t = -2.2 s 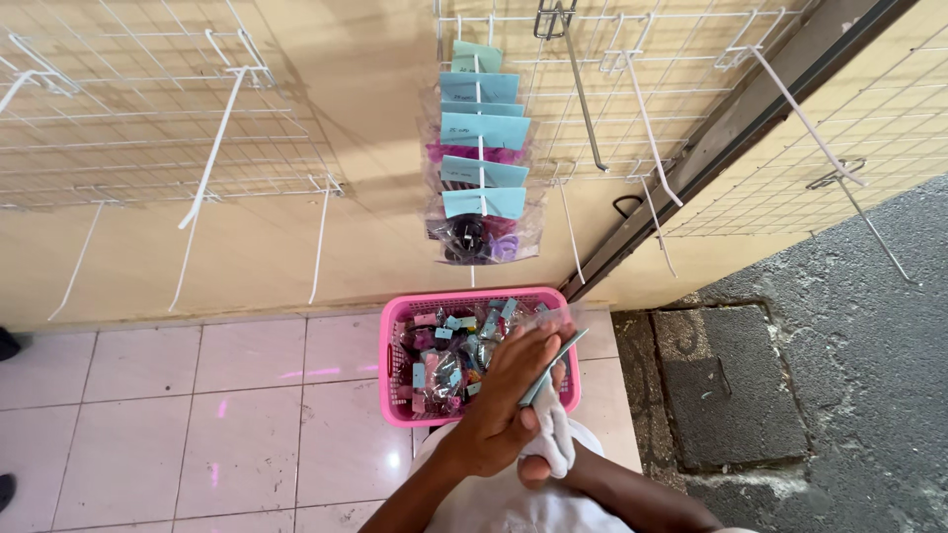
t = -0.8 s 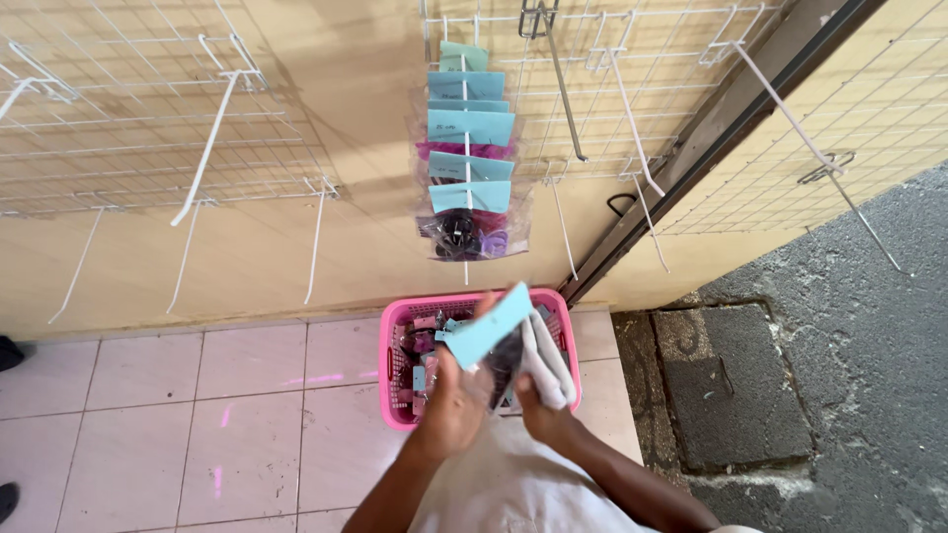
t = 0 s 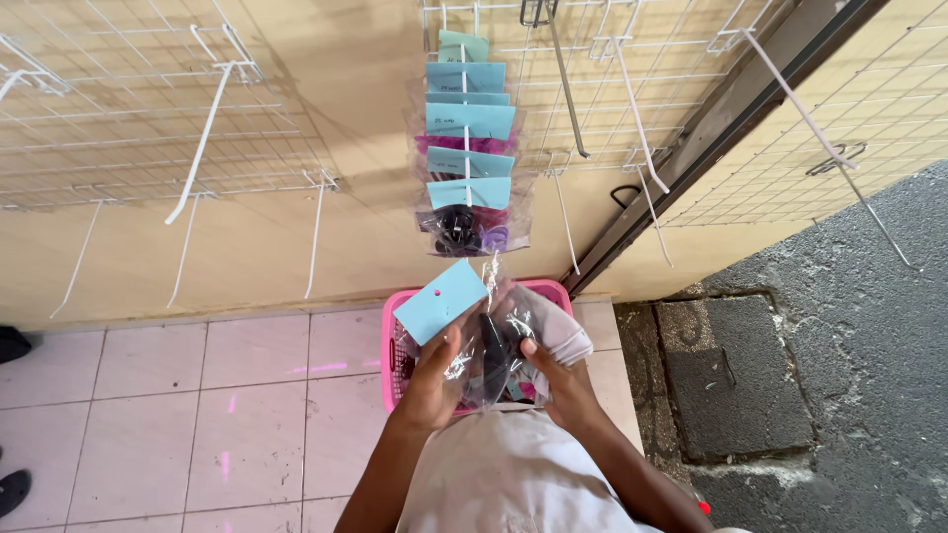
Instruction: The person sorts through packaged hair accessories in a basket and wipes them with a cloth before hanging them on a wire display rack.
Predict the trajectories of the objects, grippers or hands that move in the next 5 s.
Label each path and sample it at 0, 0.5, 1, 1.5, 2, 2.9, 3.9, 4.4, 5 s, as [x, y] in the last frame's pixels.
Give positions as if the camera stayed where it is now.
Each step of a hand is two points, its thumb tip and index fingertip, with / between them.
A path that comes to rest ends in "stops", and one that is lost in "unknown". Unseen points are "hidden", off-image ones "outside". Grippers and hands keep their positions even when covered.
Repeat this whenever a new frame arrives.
clear packet of black hair accessories with blue header card: [474, 333] [513, 359] [478, 353] [517, 374] [473, 347] [485, 322] [474, 330] [453, 318] [420, 313]
white wiping cloth: [550, 333] [553, 373] [547, 374] [569, 352] [547, 383] [500, 396] [501, 407] [495, 408] [491, 411]
left hand: [457, 340]/[488, 290] [517, 381]/[524, 324] [444, 356]/[493, 331] [518, 396]/[535, 334] [432, 344]/[491, 317] [459, 395]/[507, 345] [482, 430]/[490, 365] [453, 384]/[459, 342] [338, 327]/[403, 270]
right hand: [528, 341]/[526, 303] [522, 385]/[533, 322] [541, 389]/[536, 338] [551, 357]/[540, 308] [538, 387]/[532, 335] [504, 434]/[485, 360] [513, 441]/[478, 386] [507, 480]/[471, 414] [483, 417]/[458, 390]

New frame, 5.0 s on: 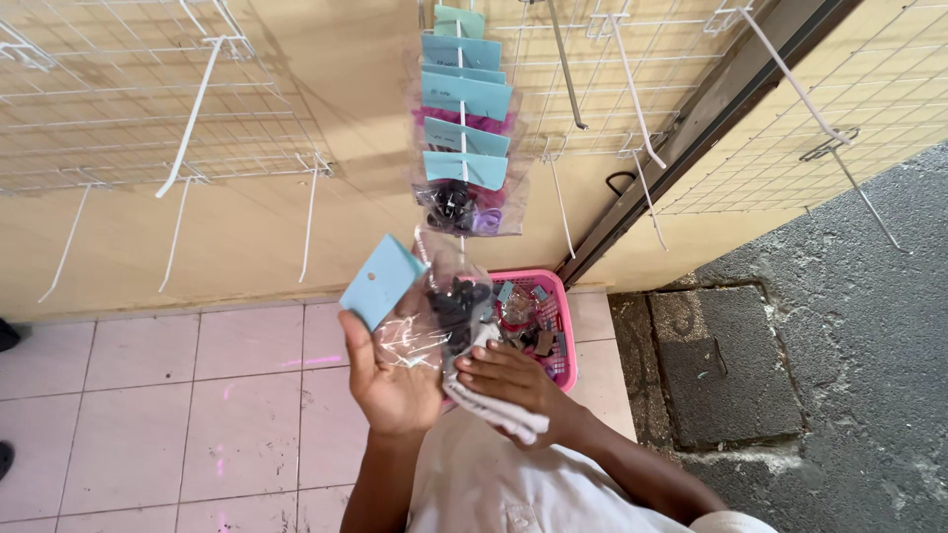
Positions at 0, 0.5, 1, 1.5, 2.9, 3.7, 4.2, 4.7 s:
clear packet of black hair accessories with blue header card: [422, 303] [441, 339] [464, 319] [457, 316] [469, 373] [489, 389] [506, 397] [523, 382]
white wiping cloth: [492, 401] [534, 386] [522, 371] [567, 317] [529, 411] [554, 350] [548, 397] [575, 362]
left hand: [341, 317]/[405, 261] [357, 344]/[435, 286] [436, 348]/[452, 295] [448, 356]/[444, 316] [450, 398]/[476, 351] [477, 412]/[507, 365] [510, 421]/[514, 343] [517, 409]/[531, 343]
right hand: [483, 407]/[459, 381] [554, 348]/[513, 352] [547, 348]/[516, 341] [588, 309]/[554, 295] [513, 377]/[502, 345] [547, 357]/[524, 321] [531, 389]/[549, 325] [555, 369]/[548, 320]

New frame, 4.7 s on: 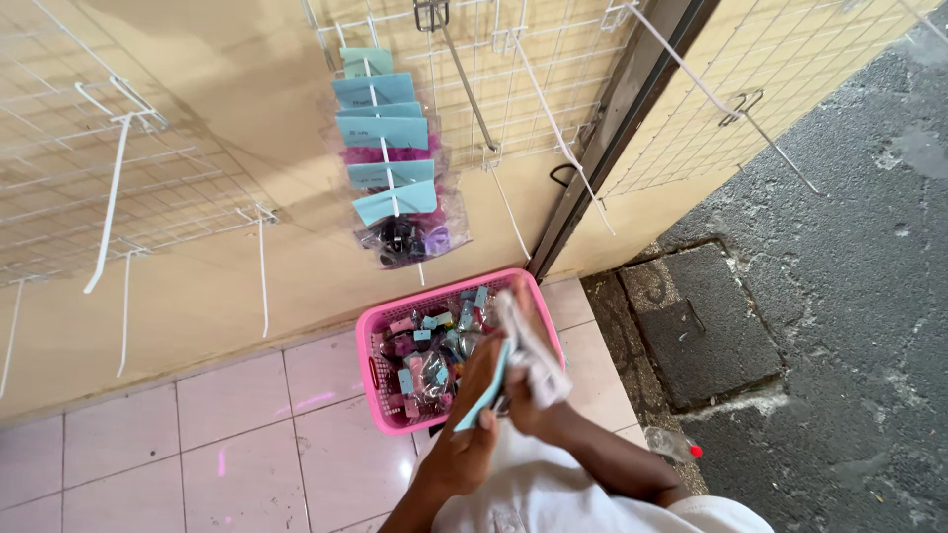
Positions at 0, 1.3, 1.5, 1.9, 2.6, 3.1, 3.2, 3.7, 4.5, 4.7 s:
clear packet of black hair accessories with blue header card: [489, 385] [443, 380] [446, 381] [470, 376] [459, 366] [458, 332] [459, 345] [447, 339] [442, 339] [446, 359]
white wiping cloth: [532, 357] [509, 436] [533, 389] [504, 408] [469, 430] [468, 395] [480, 381] [477, 346] [462, 390] [482, 353]
left hand: [486, 413]/[492, 345] [411, 397]/[432, 366] [434, 396]/[452, 371] [460, 413]/[474, 381] [466, 434]/[471, 380] [473, 401]/[466, 367] [467, 399]/[467, 378] [463, 381]/[463, 371] [460, 405]/[459, 381] [466, 384]/[471, 373]
right hand: [514, 368]/[499, 321] [560, 504]/[531, 488] [538, 448]/[524, 429] [484, 421]/[489, 383] [479, 434]/[459, 405] [473, 394]/[459, 372] [474, 385]/[462, 371] [473, 367]/[459, 342] [462, 404]/[444, 386] [471, 372]/[459, 349]

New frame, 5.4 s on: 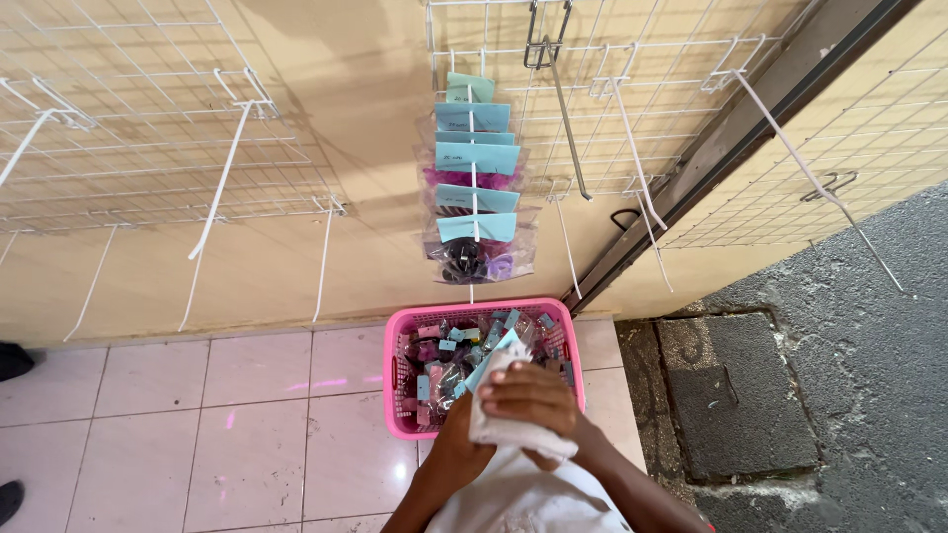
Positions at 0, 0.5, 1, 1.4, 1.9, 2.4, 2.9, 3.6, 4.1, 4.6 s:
clear packet of black hair accessories with blue header card: [495, 355] [486, 377] [491, 359] [509, 395] [478, 384] [409, 369] [464, 337] [436, 350] [441, 341] [484, 350]
white wiping cloth: [508, 412] [503, 426] [518, 404] [528, 395] [500, 419] [453, 416] [494, 374] [491, 396] [433, 406] [523, 358]
left hand: [495, 428]/[502, 395] [487, 432]/[499, 403] [484, 414]/[497, 411] [497, 433]/[497, 358] [470, 458]/[456, 386] [339, 386]/[375, 333] [377, 390]/[385, 335] [417, 385]/[421, 370] [418, 381]/[444, 357] [449, 337]/[457, 319]
right hand: [500, 428]/[488, 403] [498, 431]/[487, 418] [504, 418]/[497, 389] [499, 430]/[499, 377] [487, 475]/[484, 400] [446, 471]/[450, 402] [492, 390]/[483, 359] [485, 395]/[483, 352] [425, 422]/[417, 378] [529, 348]/[522, 340]

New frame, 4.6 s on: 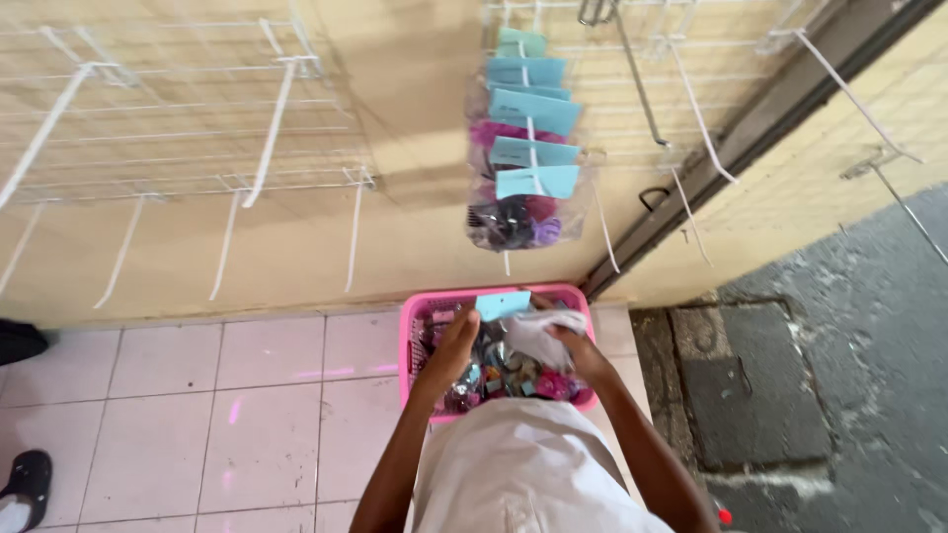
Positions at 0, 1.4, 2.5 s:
clear packet of black hair accessories with blue header card: [501, 329] [496, 263] [515, 276]
white wiping cloth: [542, 336] [550, 255] hidden
left hand: [471, 312]/[477, 295] [477, 246]/[475, 232] [432, 462]/[429, 474]
right hand: [549, 326]/[540, 318] [533, 254]/[531, 258] [608, 435]/[607, 438]

